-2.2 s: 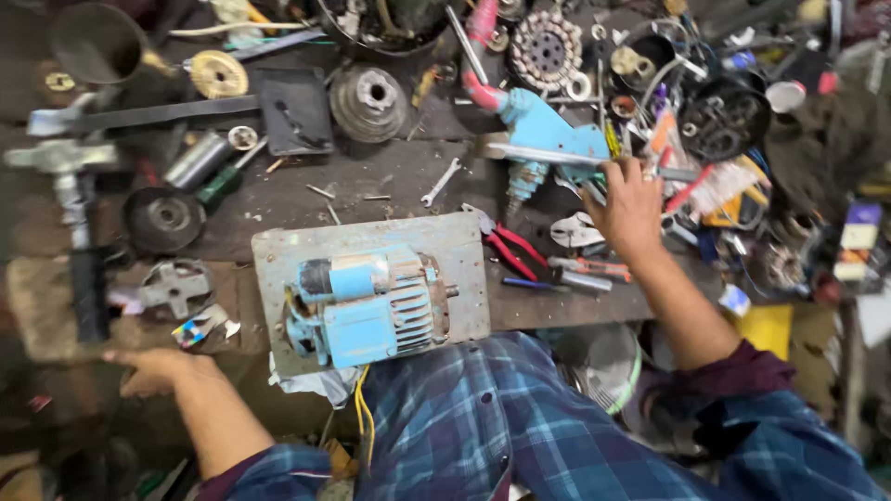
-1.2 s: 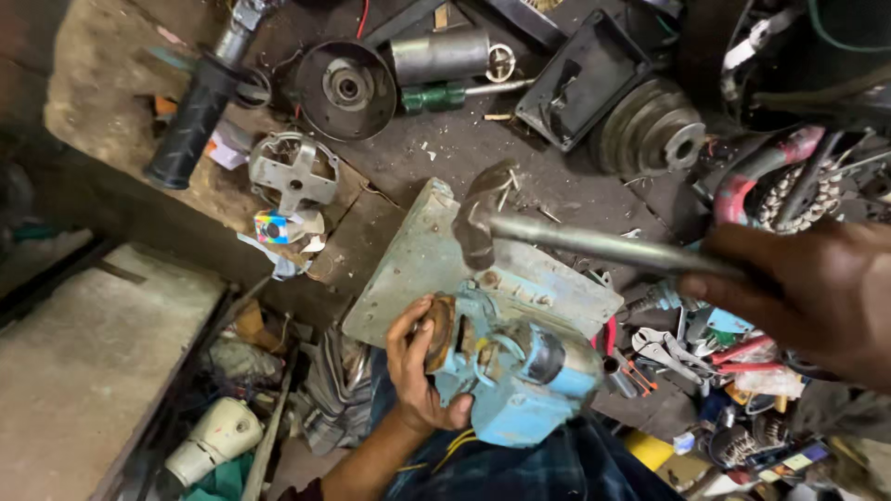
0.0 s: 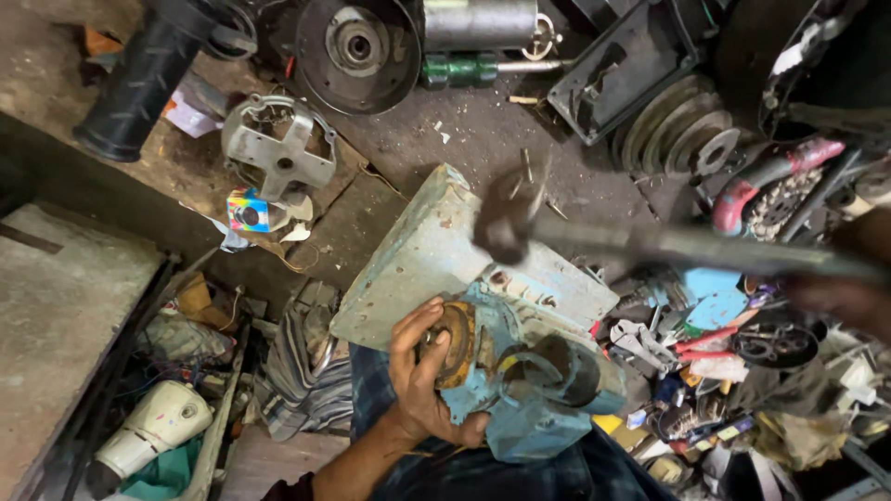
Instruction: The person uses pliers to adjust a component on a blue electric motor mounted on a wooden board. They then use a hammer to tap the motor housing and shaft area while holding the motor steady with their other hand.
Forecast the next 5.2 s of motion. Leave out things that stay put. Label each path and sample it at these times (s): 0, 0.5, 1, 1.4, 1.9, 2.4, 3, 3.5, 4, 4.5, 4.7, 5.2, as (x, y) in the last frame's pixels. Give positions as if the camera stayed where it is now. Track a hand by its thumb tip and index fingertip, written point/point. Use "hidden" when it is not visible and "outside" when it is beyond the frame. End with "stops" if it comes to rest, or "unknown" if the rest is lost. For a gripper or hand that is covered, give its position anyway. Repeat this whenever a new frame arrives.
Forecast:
claw hammer with steel handle: (682, 248) (744, 177) (688, 223) (678, 299) (661, 241) (642, 256) stops
blue electric motor mounted on a board: (508, 355) (509, 355) (507, 351) (509, 354) (488, 342) (454, 273) (463, 254) (473, 274) (464, 256) (468, 283) (468, 282) (467, 290)
left hand: (487, 410)/(443, 332) (489, 413)/(446, 336) (489, 406)/(446, 330) (486, 408)/(444, 331) (461, 404)/(412, 319) (364, 290)/(366, 271) (362, 223)/(344, 246) (402, 296)/(397, 280) (385, 242)/(357, 260) (346, 243)/(339, 244) (338, 252)/(329, 248) (366, 265)/(358, 252)
right hand: (727, 288)/(738, 268) (747, 303)/(758, 280) (719, 327)/(727, 298) (724, 360)/(728, 331) (639, 253)/(670, 236) (530, 348)/(537, 327) (545, 325)/(525, 320) (551, 312)/(528, 311) (550, 303)/(519, 311) (552, 322)/(530, 331) (557, 320)/(531, 324) (580, 305)/(554, 312)

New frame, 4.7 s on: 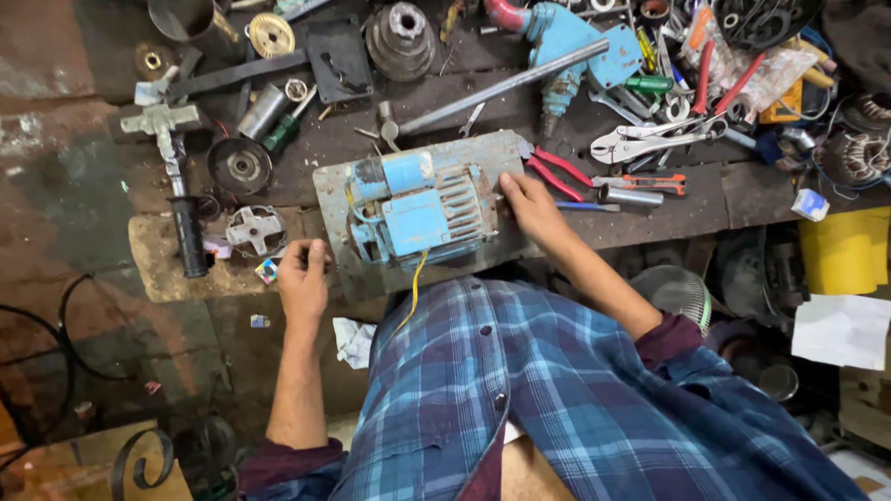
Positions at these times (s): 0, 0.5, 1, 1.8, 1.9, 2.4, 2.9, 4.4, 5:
claw hammer with steel handle: (490, 92) (490, 92) (489, 91) (590, 255) (596, 252) (592, 247) (595, 266) (492, 132) (492, 132)
left hand: (319, 242)/(324, 250) (331, 236)/(335, 239) (343, 232)/(345, 229) (349, 240)/(345, 237) (350, 240)/(345, 238) (354, 244)/(349, 242) (349, 245)/(343, 241) (280, 246)/(303, 268) (299, 258)/(313, 272)
right hand: (500, 179)/(502, 202) (496, 156)/(510, 182) (461, 115)/(461, 105) (590, 224)/(588, 258) (601, 226)/(588, 259) (600, 214)/(587, 255) (585, 222)/(583, 267) (499, 178)/(493, 199) (500, 165)/(492, 195)

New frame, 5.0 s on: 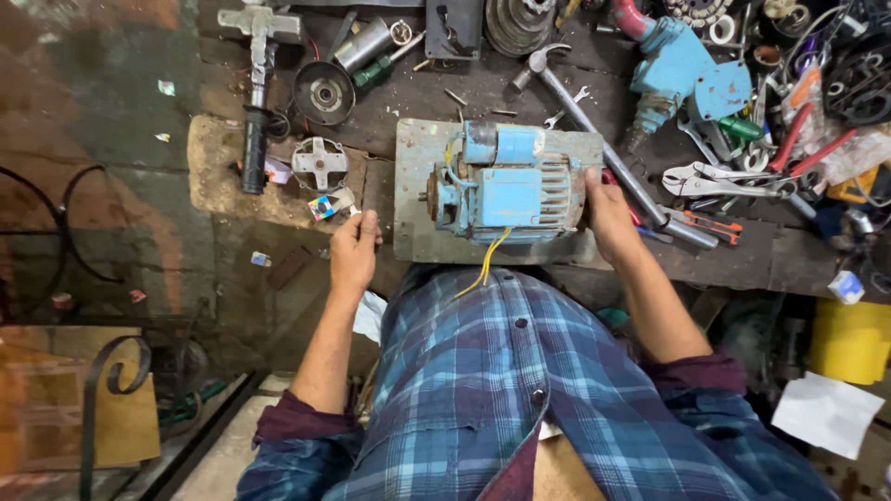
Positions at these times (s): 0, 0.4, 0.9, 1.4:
left hand: (373, 214)/(378, 231) (391, 227)/(379, 245) (395, 231)/(379, 246) (372, 240)/(369, 255)
right hand: (591, 172)/(570, 199) (613, 223)/(602, 243) (592, 258)/(568, 277) (600, 330)/(594, 348)

